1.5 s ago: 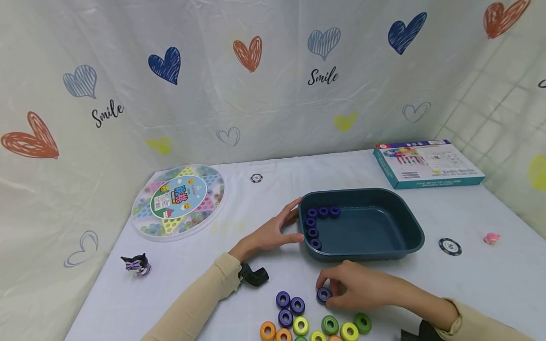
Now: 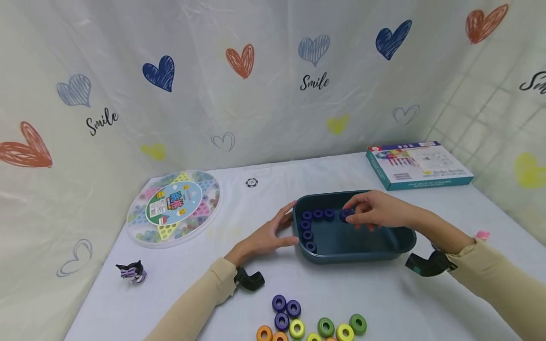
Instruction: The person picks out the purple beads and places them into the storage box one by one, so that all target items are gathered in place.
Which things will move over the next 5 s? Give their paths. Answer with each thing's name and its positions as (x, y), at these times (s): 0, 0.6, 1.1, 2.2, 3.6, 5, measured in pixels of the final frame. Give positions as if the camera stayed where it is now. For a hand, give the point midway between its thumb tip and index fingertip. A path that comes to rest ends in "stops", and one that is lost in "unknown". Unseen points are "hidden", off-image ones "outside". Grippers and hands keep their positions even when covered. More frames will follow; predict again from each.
purple ring bead: (293, 309) (293, 309) (293, 309) (293, 309) (332, 294) (318, 224)
right hand: (353, 217) (348, 212) (351, 213) (302, 290) (338, 297) (323, 228)

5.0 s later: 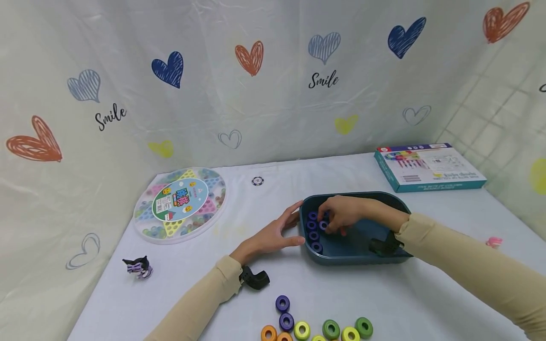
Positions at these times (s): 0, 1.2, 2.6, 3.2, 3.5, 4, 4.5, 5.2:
purple ring bead: (287, 321) (287, 321) (319, 298) (339, 301) (348, 247) (343, 219) (338, 226) (336, 225)
right hand: (330, 228) (301, 266) (326, 306) (347, 301) (356, 252) (350, 223) (347, 227) (343, 226)

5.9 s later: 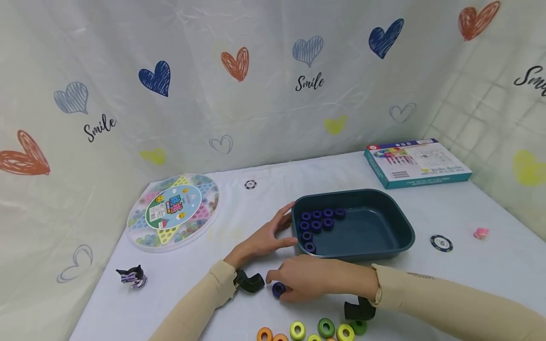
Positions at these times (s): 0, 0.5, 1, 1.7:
purple ring bead: (278, 289) (292, 292) (311, 292) (332, 216)
right hand: (284, 294) (296, 301) (316, 300) (334, 225)

